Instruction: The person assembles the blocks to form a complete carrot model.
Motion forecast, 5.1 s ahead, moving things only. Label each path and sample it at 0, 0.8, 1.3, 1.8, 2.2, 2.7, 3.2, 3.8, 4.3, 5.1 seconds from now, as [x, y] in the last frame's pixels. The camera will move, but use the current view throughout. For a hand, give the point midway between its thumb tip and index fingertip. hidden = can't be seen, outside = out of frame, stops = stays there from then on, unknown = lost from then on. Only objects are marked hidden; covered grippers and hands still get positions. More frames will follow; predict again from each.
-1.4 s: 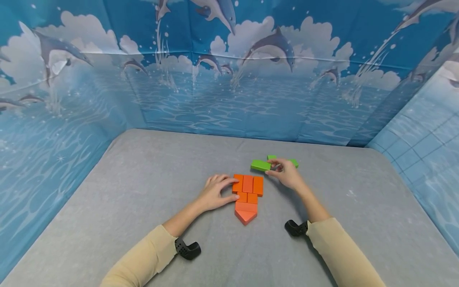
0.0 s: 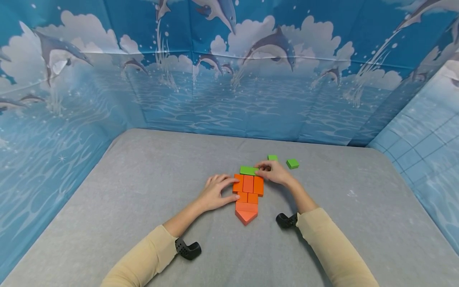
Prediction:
small green square block: [293, 163] [293, 163] [293, 163] [293, 163] [292, 163] [271, 161] [262, 166] stops
right hand: [262, 170] [261, 171] [294, 156] [301, 164] [300, 164] [279, 162] [270, 167] [269, 168] [278, 158] [279, 159]

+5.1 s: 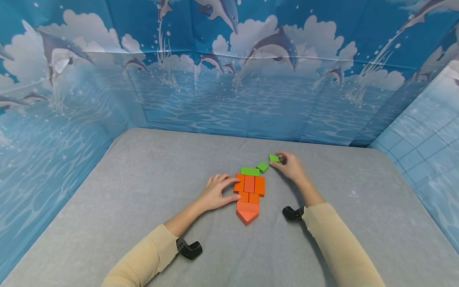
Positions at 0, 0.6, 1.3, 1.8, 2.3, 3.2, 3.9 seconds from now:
small green square block: [274, 159] [274, 160] [275, 160] [264, 155] [245, 161] [240, 162] hidden
right hand: [280, 159] [282, 159] [284, 162] [273, 156] [255, 160] [250, 159] unknown

